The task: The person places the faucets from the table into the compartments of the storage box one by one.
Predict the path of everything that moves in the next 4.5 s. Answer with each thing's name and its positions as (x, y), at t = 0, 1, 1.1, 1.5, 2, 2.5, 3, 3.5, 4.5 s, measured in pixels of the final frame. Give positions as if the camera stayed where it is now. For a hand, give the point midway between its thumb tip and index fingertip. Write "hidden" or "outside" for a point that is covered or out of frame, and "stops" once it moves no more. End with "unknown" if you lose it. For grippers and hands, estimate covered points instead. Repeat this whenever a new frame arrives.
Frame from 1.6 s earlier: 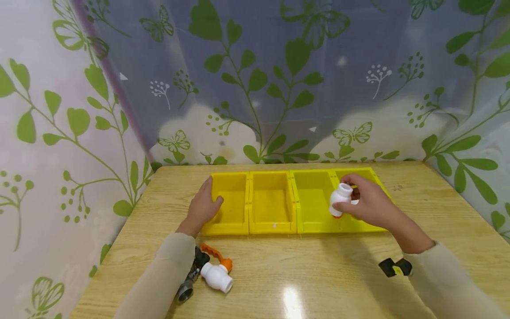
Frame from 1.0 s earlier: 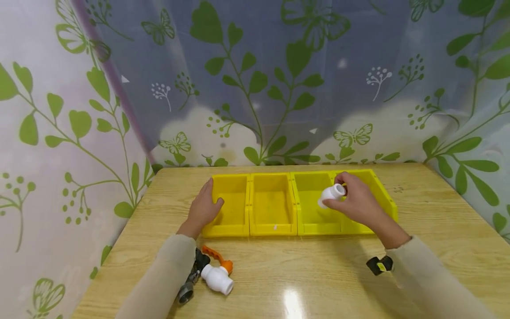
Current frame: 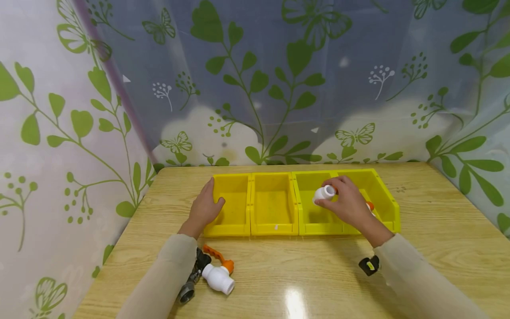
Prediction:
white plastic faucet with orange handle: (324, 195) (322, 200) (321, 201) (321, 201) (319, 202) (318, 201) (317, 200) (313, 202) (311, 202)
right hand: (316, 194) (314, 200) (314, 201) (313, 202) (311, 203) (310, 200) stops

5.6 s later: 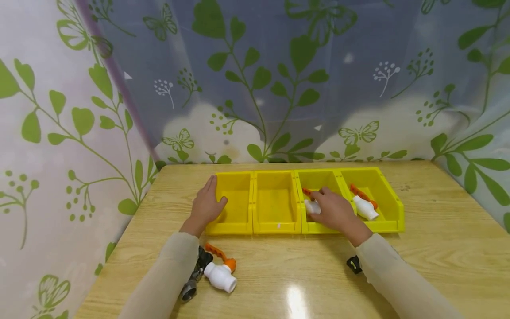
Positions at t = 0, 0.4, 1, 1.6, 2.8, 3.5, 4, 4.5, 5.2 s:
right hand: (307, 204) (307, 205) (306, 204) (306, 203) (315, 192) (332, 187) (344, 185) (359, 182) (374, 183)

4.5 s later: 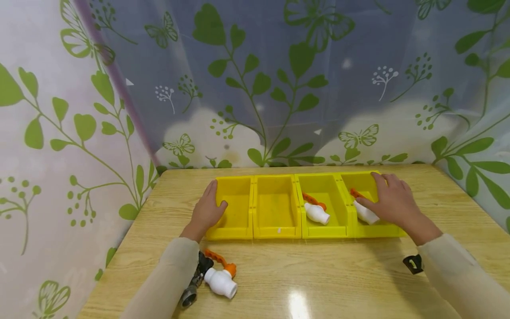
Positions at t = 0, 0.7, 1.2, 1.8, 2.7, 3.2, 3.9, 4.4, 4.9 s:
left hand: (222, 189) (223, 189) (223, 189) (223, 189) (223, 190) (220, 188) (222, 197) (216, 204) (210, 214)
right hand: (359, 186) (374, 187) (376, 188) (375, 186) (370, 185) stops

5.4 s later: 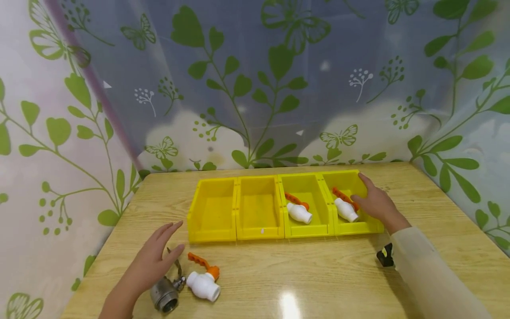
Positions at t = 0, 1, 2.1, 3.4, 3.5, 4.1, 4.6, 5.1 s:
metal faucet with lever handle: (165, 294) (165, 294) (172, 288) (174, 288) (174, 288) (175, 288) (173, 283) (169, 276)
left hand: (188, 229) (193, 265) (190, 283) (188, 287) (188, 287) (187, 286) (186, 283) (182, 278)

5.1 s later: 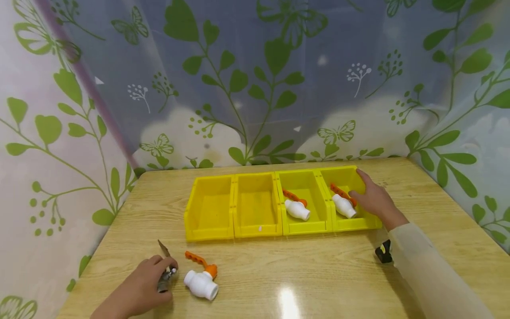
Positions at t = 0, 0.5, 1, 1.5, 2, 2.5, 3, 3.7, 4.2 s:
metal faucet with lever handle: (165, 276) (164, 269) (171, 265) (176, 261) (181, 258) (182, 254) (184, 251) (190, 243) (194, 238)
left hand: (180, 277) (180, 267) (186, 262) (192, 258) (196, 255) (196, 251) (198, 247) (203, 241) (206, 236)

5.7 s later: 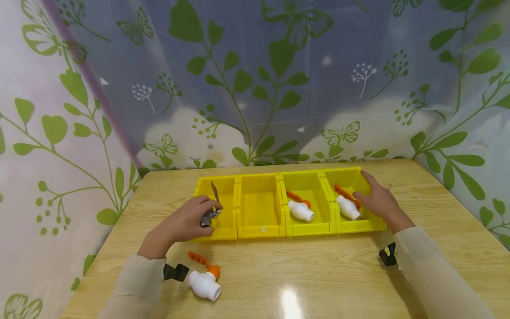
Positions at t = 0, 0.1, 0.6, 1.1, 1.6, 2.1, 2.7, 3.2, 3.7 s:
metal faucet with lever handle: (208, 216) (208, 215) (209, 211) (210, 210) (213, 207) (216, 207) (218, 205) (218, 209) (218, 212)
left hand: (220, 216) (220, 215) (221, 211) (221, 209) (224, 206) (226, 206) (228, 203) (229, 206) (229, 210)

